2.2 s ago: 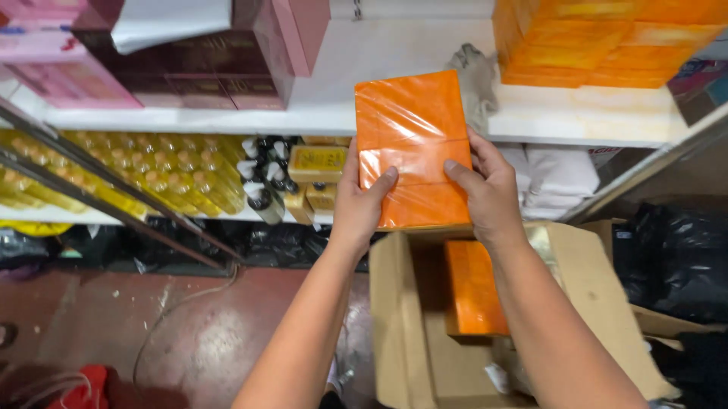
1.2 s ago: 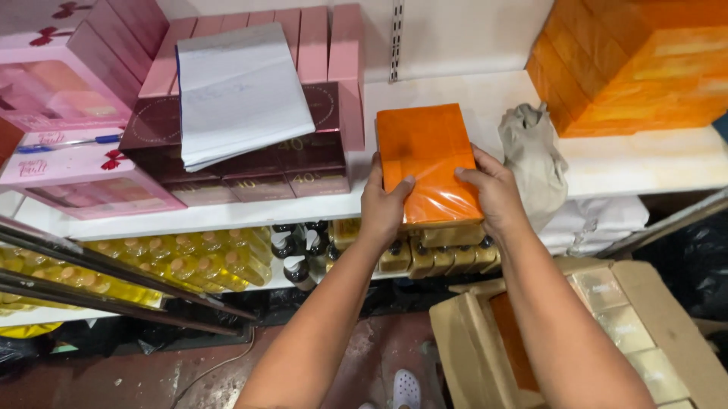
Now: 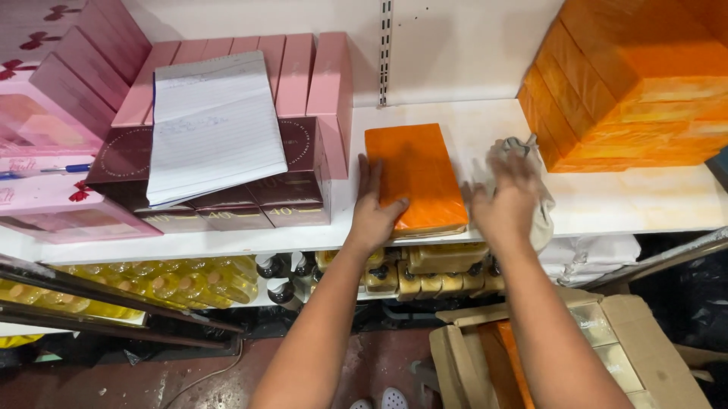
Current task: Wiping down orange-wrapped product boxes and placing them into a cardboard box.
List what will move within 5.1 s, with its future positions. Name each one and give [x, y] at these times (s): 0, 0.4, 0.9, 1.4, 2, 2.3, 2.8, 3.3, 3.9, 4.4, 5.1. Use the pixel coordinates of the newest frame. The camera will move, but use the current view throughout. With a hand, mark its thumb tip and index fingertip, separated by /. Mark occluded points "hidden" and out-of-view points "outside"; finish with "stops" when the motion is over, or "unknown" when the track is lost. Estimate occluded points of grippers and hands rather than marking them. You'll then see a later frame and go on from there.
orange plastic-wrapped pack: [415, 180] [420, 180] [408, 191] [427, 176] [421, 185] [420, 186] [428, 177] [420, 171] [440, 181] [452, 185] [460, 185]
beige wiping cloth: [523, 187] [503, 196] [433, 176] [434, 205] [469, 183] [464, 202] [410, 208] [441, 205] [499, 217] [416, 200] [425, 210]
left hand: [406, 200]/[382, 160] [394, 191]/[375, 158] [388, 188]/[378, 161] [383, 187]/[368, 155] [387, 187]/[389, 163] [385, 189]/[397, 169] [404, 191]/[399, 165] [413, 205]/[405, 181] [416, 213]/[379, 165] [401, 223]/[391, 188] [393, 218]/[398, 202]
right hand: [476, 187]/[488, 157] [506, 184]/[512, 155] [433, 179]/[422, 149] [397, 210]/[380, 182] [459, 153]/[467, 130] [455, 205]/[465, 176] [379, 250]/[392, 202] [428, 242]/[443, 199] [501, 201]/[509, 173] [401, 226]/[402, 199] [409, 239]/[418, 214]

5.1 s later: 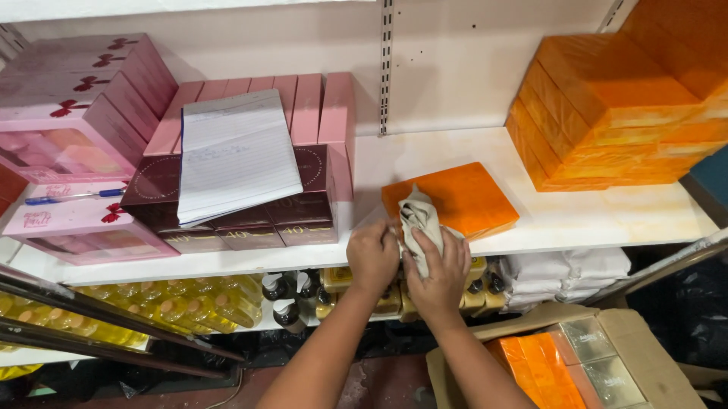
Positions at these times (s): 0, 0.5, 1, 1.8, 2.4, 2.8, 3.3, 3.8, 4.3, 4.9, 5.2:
orange plastic-wrapped pack: [453, 202] [453, 197] [456, 194] [463, 195] [459, 202] [488, 197] [458, 197] [457, 198] [434, 207] stops
beige wiping cloth: [422, 227] [462, 227] [445, 239] [460, 224] [504, 252] [521, 223] [430, 207] [460, 230] [489, 178] [496, 204] [498, 232]
left hand: [392, 234]/[396, 220] [402, 209]/[395, 202] [399, 221]/[397, 217] [425, 232]/[426, 216] [463, 252]/[465, 210] [475, 205]/[456, 191] [402, 195]/[398, 201] [398, 196]/[394, 211] [400, 196]/[391, 213] [406, 208]/[396, 205] [404, 208]/[391, 206]
right hand: [407, 254]/[414, 229] [452, 259]/[459, 228] [418, 255]/[420, 227] [462, 249]/[453, 226] [528, 242]/[526, 216] [531, 227]/[552, 198] [425, 232]/[419, 201] [420, 220]/[415, 190] [485, 207]/[481, 184] [491, 228]/[492, 202] [522, 216]/[534, 196]

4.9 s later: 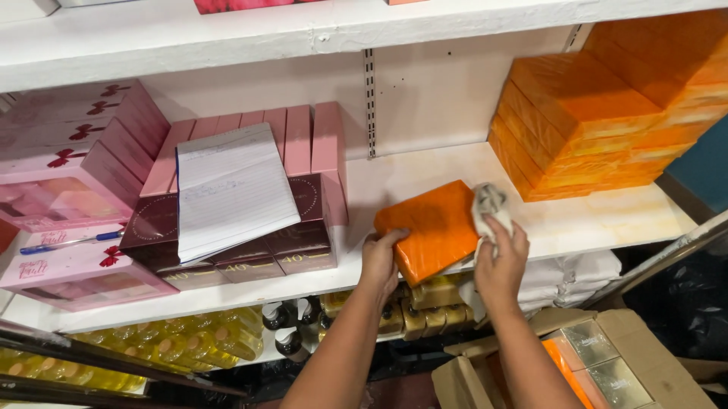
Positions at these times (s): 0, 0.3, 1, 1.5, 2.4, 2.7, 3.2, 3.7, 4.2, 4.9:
orange plastic-wrapped pack: [432, 231] [434, 226] [432, 184] [456, 209] [580, 240] [590, 232] [618, 201] [632, 140] [603, 117] [589, 101]
beige wiping cloth: [489, 216] [494, 243] [482, 230] stops
left hand: [403, 228]/[393, 225] [401, 229]/[388, 227] [392, 216]/[385, 202] [410, 231]/[409, 219] [690, 331]/[656, 309] [727, 330]/[685, 314] outside/[698, 261] outside/[706, 163] [703, 139]/[643, 121] [703, 144]/[671, 120]
right hand: [487, 241]/[486, 216] [516, 227]/[525, 207] [460, 223]/[458, 198] [482, 245]/[487, 213] outside outside outside outside outside outside/[709, 129]

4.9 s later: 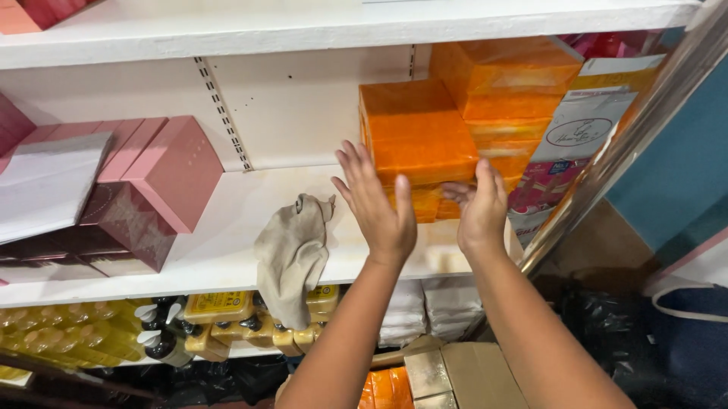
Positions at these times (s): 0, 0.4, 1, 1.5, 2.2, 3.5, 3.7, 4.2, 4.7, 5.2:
left hand: [399, 177]/[357, 147] [411, 220]/[396, 176] [419, 213]/[396, 164] [412, 212]/[395, 157] [408, 204]/[398, 153] [344, 403]/[315, 358] outside/[306, 397] outside outside outside
right hand: [486, 164]/[474, 160] [438, 213]/[450, 170] [432, 208]/[448, 161] [430, 208]/[445, 155] [430, 213]/[443, 155] outside/[362, 368] outside outside outside outside

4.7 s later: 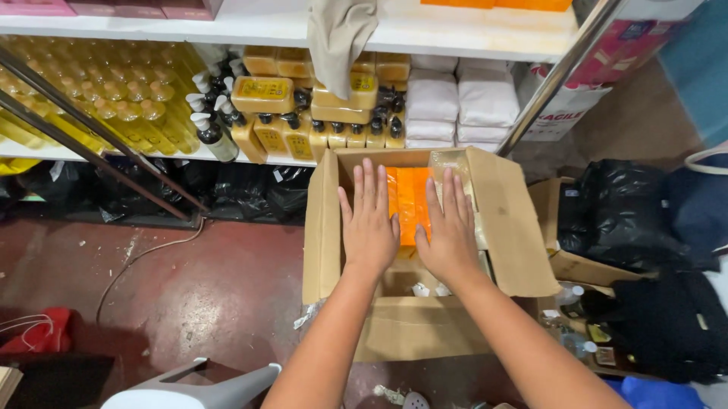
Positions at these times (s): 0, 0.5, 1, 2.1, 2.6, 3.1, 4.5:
orange plastic-wrapped pack: [392, 199] [392, 199] [392, 199] [385, 195] [387, 204] [388, 198] [300, 102]
left hand: [396, 217]/[378, 166] [387, 238]/[376, 195] [391, 231]/[389, 199] [396, 234]/[377, 203] [392, 226]/[373, 218] [367, 217]/[361, 210] [244, 109]/[231, 92]
right hand: [420, 227]/[433, 179] [392, 245]/[396, 203] [391, 230]/[396, 201] [399, 231]/[405, 202] [406, 233]/[409, 203] [413, 215]/[416, 205] [301, 101]/[307, 66]

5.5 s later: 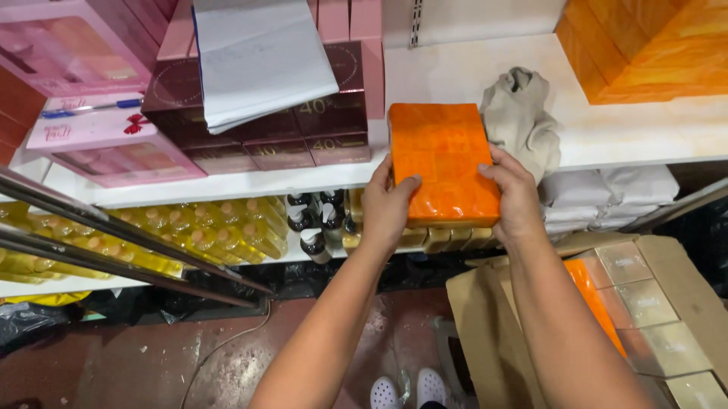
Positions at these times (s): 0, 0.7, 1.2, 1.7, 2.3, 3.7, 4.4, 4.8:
beige wiping cloth: [521, 119] [521, 119] [526, 114] [418, 98] [438, 116] [453, 112] [456, 119] [481, 124]
orange plastic-wrapped pack: [442, 162] [443, 115] [444, 123] [456, 104] [409, 125] [420, 127] [425, 122] [439, 118]
left hand: [415, 177]/[402, 150] [445, 148]/[418, 116] [427, 126]/[410, 97] [402, 121]/[402, 109] [397, 121]/[381, 96] [397, 124]/[382, 97] [418, 128]/[399, 101] [419, 126]/[411, 107]
right hand: [485, 168]/[477, 143] [497, 118]/[490, 111] [485, 126]/[496, 96] [432, 139]/[421, 100] [425, 104]/[429, 72] [447, 93]/[451, 63] [453, 120]/[456, 85] [480, 108]/[488, 92]

